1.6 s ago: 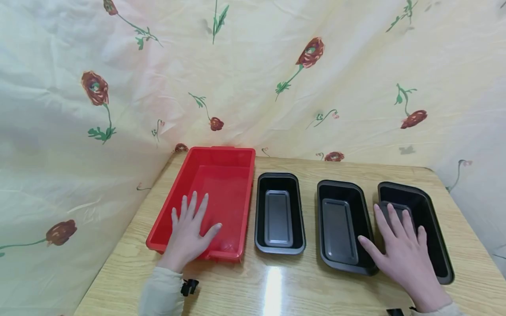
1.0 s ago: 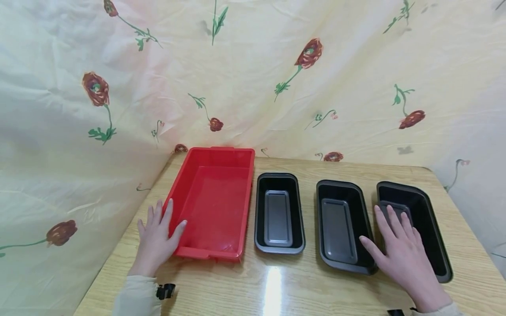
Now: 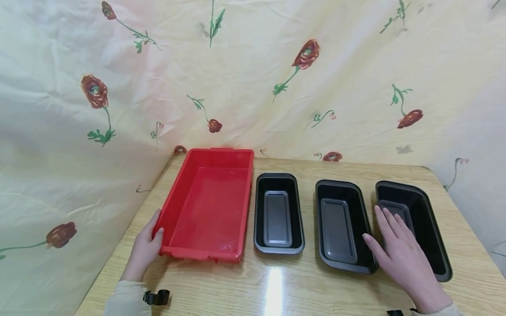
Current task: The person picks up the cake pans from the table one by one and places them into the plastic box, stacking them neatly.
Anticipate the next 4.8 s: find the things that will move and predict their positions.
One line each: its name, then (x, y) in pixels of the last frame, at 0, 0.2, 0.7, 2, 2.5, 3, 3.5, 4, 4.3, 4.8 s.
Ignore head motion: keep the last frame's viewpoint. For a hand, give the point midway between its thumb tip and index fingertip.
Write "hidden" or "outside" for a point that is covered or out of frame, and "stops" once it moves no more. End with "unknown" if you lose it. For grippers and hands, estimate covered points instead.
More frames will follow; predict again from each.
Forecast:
right hand: (379, 221) (379, 220) (372, 218) (352, 218) (347, 219) (340, 220) (333, 224) (324, 225) (318, 227) (312, 227)

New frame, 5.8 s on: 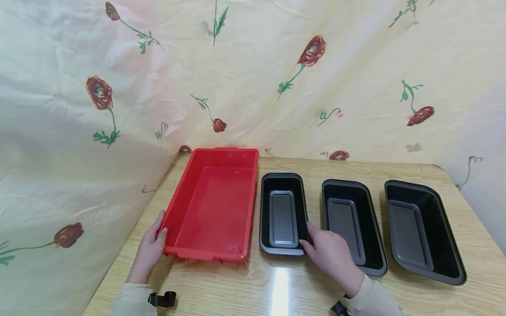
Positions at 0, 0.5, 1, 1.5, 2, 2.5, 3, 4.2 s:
small black loaf pan: (284, 214) (284, 214) (283, 213) (284, 212) (286, 209) (290, 207) (290, 199) (273, 189)
right hand: (313, 234) (314, 237) (314, 230) (316, 224) (320, 221) (324, 220) (324, 212) (307, 202)

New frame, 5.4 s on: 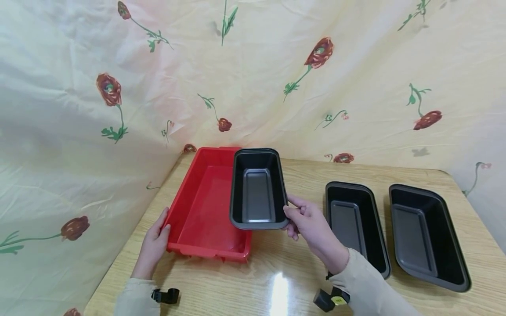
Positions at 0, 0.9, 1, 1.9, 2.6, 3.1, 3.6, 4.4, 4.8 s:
small black loaf pan: (259, 189) (242, 188) (241, 189) (229, 191) (224, 193) (222, 195) stops
right hand: (291, 201) (272, 199) (271, 200) (257, 201) (250, 203) (247, 204) (246, 203) (244, 205) (241, 208)

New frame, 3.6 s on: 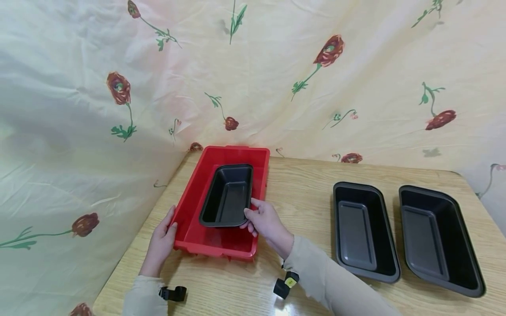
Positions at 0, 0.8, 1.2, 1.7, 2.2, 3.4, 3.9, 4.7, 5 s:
right hand: (253, 203) (251, 205) (248, 208) (247, 211) (249, 212) (253, 212) (263, 214) (284, 208) (287, 211)

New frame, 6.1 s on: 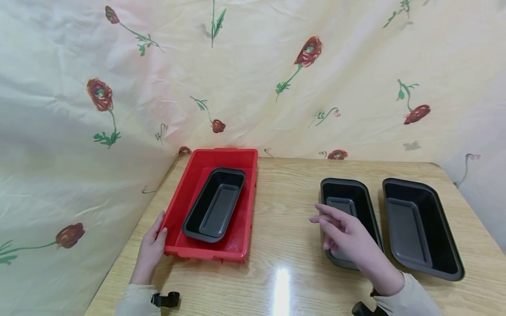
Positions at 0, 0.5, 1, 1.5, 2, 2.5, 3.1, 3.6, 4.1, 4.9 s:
right hand: (325, 213) (349, 217) (372, 225) (395, 233) (401, 243) (391, 247) (389, 248) stops

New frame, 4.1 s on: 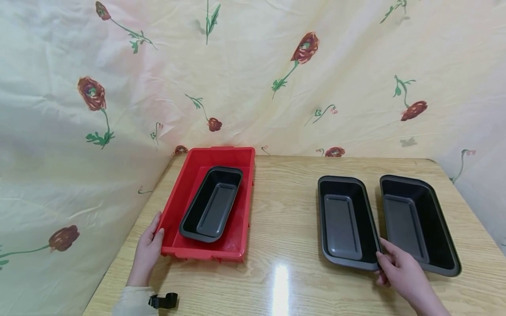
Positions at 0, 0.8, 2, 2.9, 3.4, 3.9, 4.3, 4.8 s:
medium black loaf pan: (348, 223) (347, 223) (347, 218) (336, 206) (329, 202) (317, 200) (305, 197) (291, 194)
right hand: (388, 247) (386, 247) (386, 239) (378, 225) (368, 221) (356, 217) (343, 212) (328, 209)

